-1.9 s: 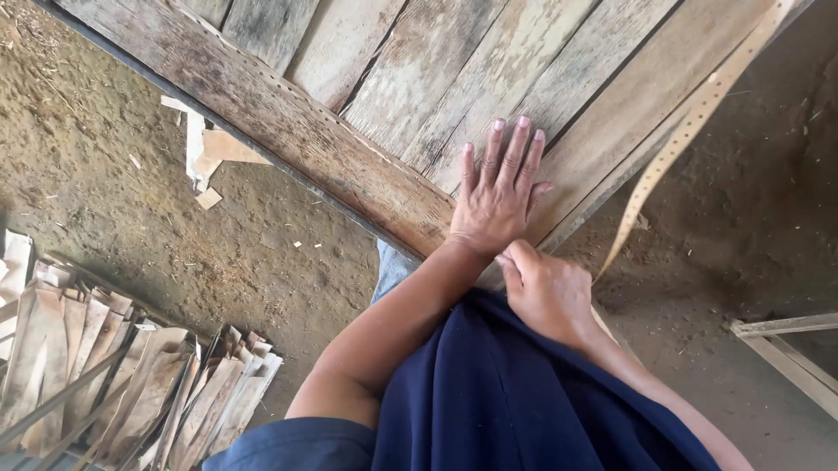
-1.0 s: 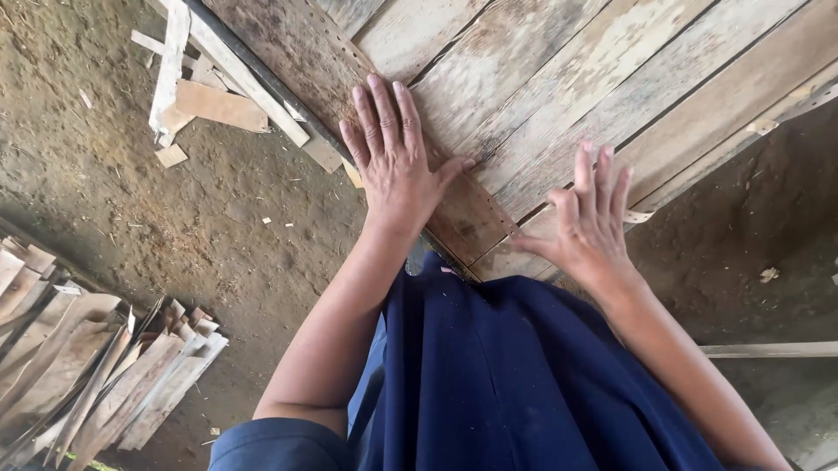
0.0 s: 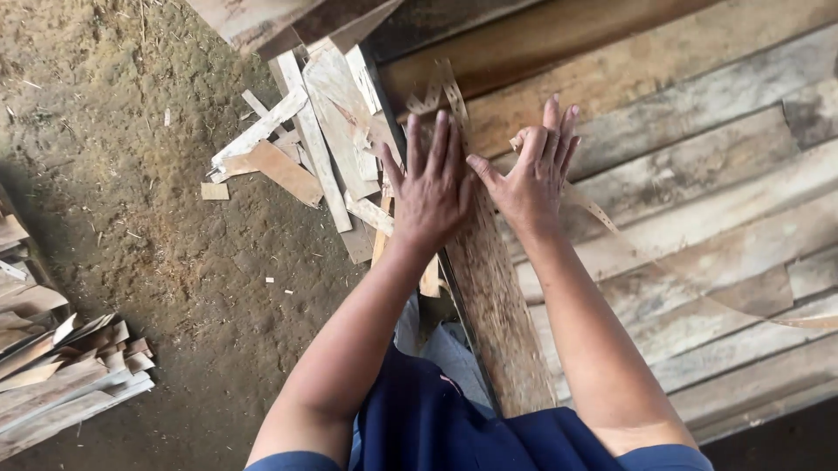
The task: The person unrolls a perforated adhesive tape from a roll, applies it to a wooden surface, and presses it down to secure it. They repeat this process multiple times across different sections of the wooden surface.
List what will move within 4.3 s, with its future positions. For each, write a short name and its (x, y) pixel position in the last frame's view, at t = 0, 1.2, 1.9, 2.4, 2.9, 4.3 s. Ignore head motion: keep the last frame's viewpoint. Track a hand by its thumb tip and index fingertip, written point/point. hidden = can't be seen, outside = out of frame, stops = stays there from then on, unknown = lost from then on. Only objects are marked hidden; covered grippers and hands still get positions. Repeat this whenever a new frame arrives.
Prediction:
perforated brown tape strip: (681, 281) (628, 213) (696, 235) (637, 135) (627, 124) (641, 121)
left hand: (476, 173)/(456, 125) (462, 162)/(456, 112) (474, 139)/(446, 85) (473, 139)/(437, 84) (481, 146)/(438, 83) (475, 135)/(460, 88)
right hand: (464, 161)/(518, 144) (449, 112)/(503, 86) (469, 140)/(516, 113) (429, 65)/(494, 23) (441, 86)/(496, 28) (477, 215)/(525, 172)

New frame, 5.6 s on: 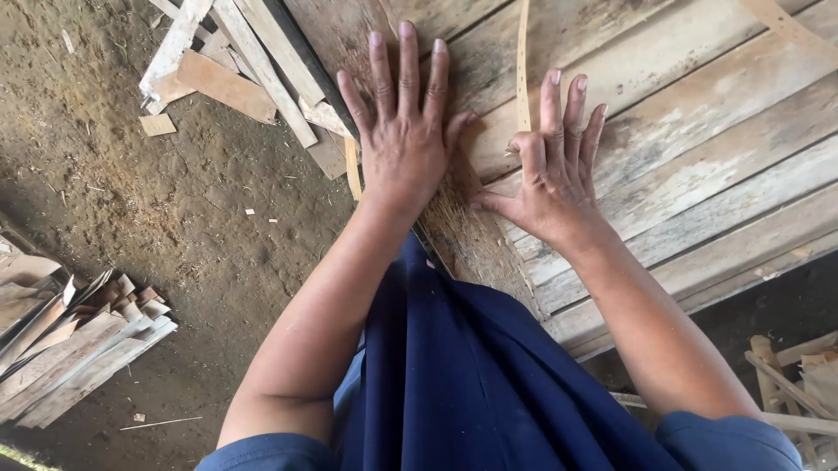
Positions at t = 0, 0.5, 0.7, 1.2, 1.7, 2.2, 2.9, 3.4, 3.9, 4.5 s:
perforated brown tape strip: (524, 52) (546, 141) (568, 169) (589, 227) (726, 433) outside outside outside outside outside
left hand: (479, 112)/(441, 42) (513, 248)/(501, 201) (526, 281)/(515, 242) (553, 323)/(545, 292) outside outside/(794, 460) outside outside outside outside
right hand: (464, 203)/(517, 143) (499, 264)/(552, 224) (526, 293)/(565, 260) (558, 350)/(591, 331) outside outside outside outside outside outside

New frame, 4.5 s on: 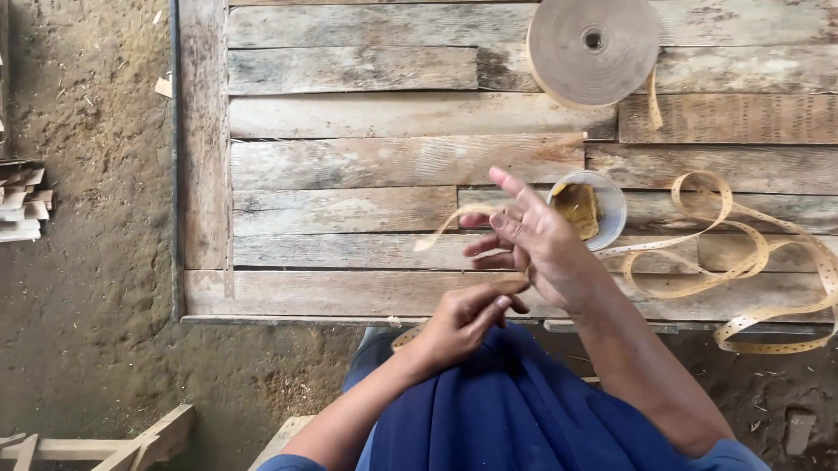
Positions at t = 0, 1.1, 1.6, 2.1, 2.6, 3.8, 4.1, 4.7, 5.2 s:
perforated brown tape strip: (635, 249) (527, 301) (439, 265) (437, 270) (440, 265) (527, 268) (531, 267) (533, 265) (541, 266)
left hand: (507, 299)/(526, 287) (437, 167)/(433, 135) (434, 168)/(442, 148) (439, 190)/(463, 180) (445, 191)/(461, 178) (468, 190)/(466, 177) (464, 211)/(465, 178) (463, 246)/(464, 177) (455, 245)/(450, 169)
right hand: (493, 219)/(492, 173) (723, 399)/(694, 377) (486, 219)/(475, 229) (459, 200)/(448, 211) (452, 214)/(449, 220) (453, 245)/(446, 255) (453, 243)/(445, 256) (456, 246)/(447, 261) (459, 201)/(492, 186)

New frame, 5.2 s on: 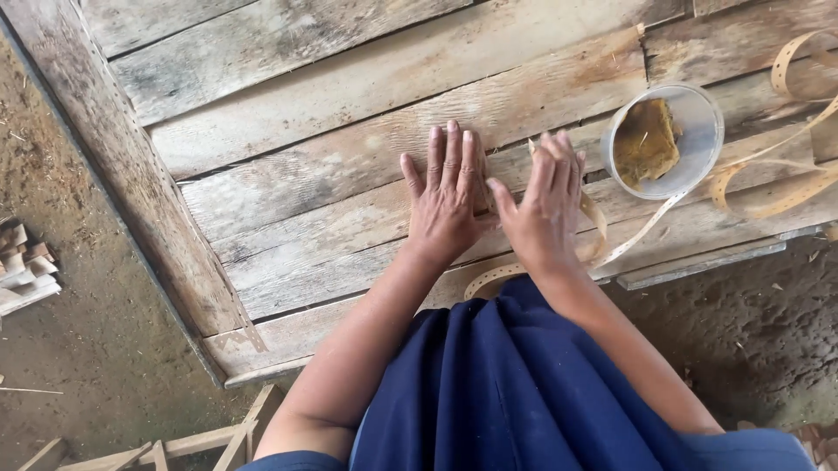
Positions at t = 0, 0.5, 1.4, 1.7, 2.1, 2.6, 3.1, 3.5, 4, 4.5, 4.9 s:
perforated brown tape strip: (622, 246) (627, 232) (640, 251) (647, 248) (586, 269) (573, 255) (769, 197) (817, 253) outside (532, 98) (505, 116)
left hand: (495, 224)/(468, 136) (504, 219)/(466, 140) (499, 206)/(509, 159) (560, 212)/(559, 202) (572, 228)/(575, 228) (581, 129)/(585, 122) (633, 133)/(626, 121) (637, 123)/(648, 126) outside outside outside
right hand: (491, 179)/(532, 149) (460, 119)/(509, 76) (529, 219)/(536, 215) (544, 215)/(546, 212) (617, 195)/(636, 147) (587, 204)/(578, 206) (832, 201)/outside (600, 186)/(638, 127) (633, 173)/(682, 96) (511, 47)/(506, 55) (469, 12)/(469, 27)

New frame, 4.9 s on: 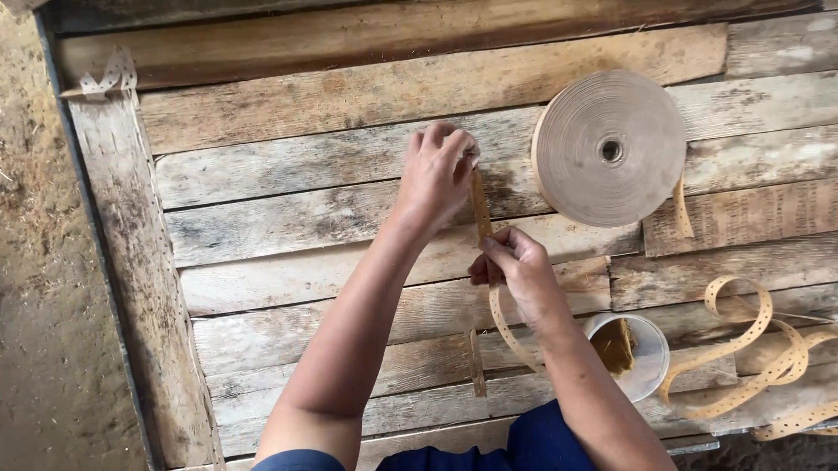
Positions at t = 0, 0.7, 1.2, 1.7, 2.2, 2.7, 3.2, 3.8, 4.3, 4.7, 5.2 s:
perforated brown tape strip: (504, 327) (516, 295) (518, 300) (500, 303) (501, 306) (501, 306) (505, 310) (504, 322) (524, 317) (528, 319) (505, 236)
left hand: (469, 163)/(471, 153) (480, 156)/(476, 152) (477, 155)/(477, 149) (476, 146)/(475, 144) (479, 156)/(477, 145) (470, 157)/(457, 93) (484, 196)/(492, 165) stops
right hand: (484, 240)/(482, 246) (508, 205)/(505, 213) (509, 209)/(508, 216) (484, 221)/(480, 231) (482, 227)/(485, 237) (481, 228)/(478, 237) (469, 227)/(467, 241) (480, 238)/(486, 251) (498, 217)/(498, 228) (499, 217)/(499, 227) (492, 247)/(504, 228)

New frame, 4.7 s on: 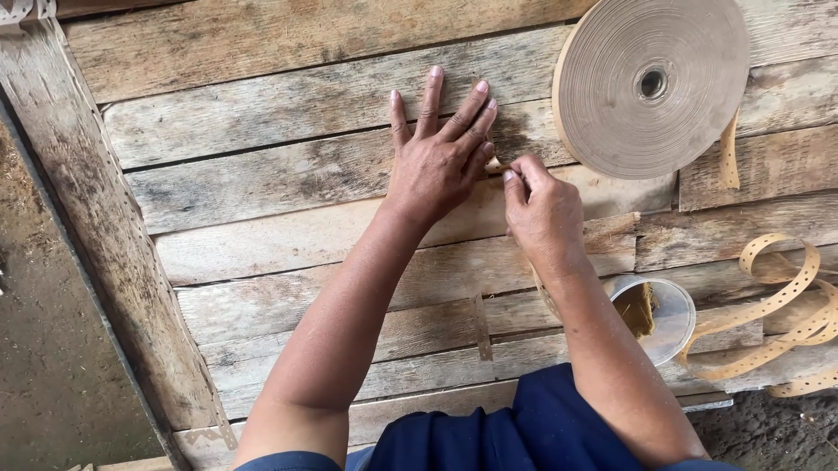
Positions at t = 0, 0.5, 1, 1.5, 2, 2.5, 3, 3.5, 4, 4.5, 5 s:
perforated brown tape strip: (540, 288) (516, 194) (540, 204) (515, 188) (513, 186) (504, 274) (498, 268) (496, 269) (483, 273) (584, 212) (602, 150)
left hand: (490, 148)/(495, 104) (492, 150)/(495, 102) (477, 158)/(494, 104) (481, 160)/(496, 105) (482, 150)/(495, 106) (490, 135)/(493, 104) (494, 152)/(497, 101) (505, 195)/(497, 102) (506, 196)/(495, 100) (508, 172)/(472, 87) (503, 192)/(472, 88)
right hand: (509, 172)/(509, 183) (500, 206)/(514, 183) (551, 221)/(566, 205) (514, 211)/(510, 223) (505, 201)/(532, 184) (494, 206)/(502, 208) (486, 202)/(496, 215) (491, 205)/(496, 216) (471, 219)/(473, 225) (536, 102)/(533, 95) (474, 79)/(547, 43)

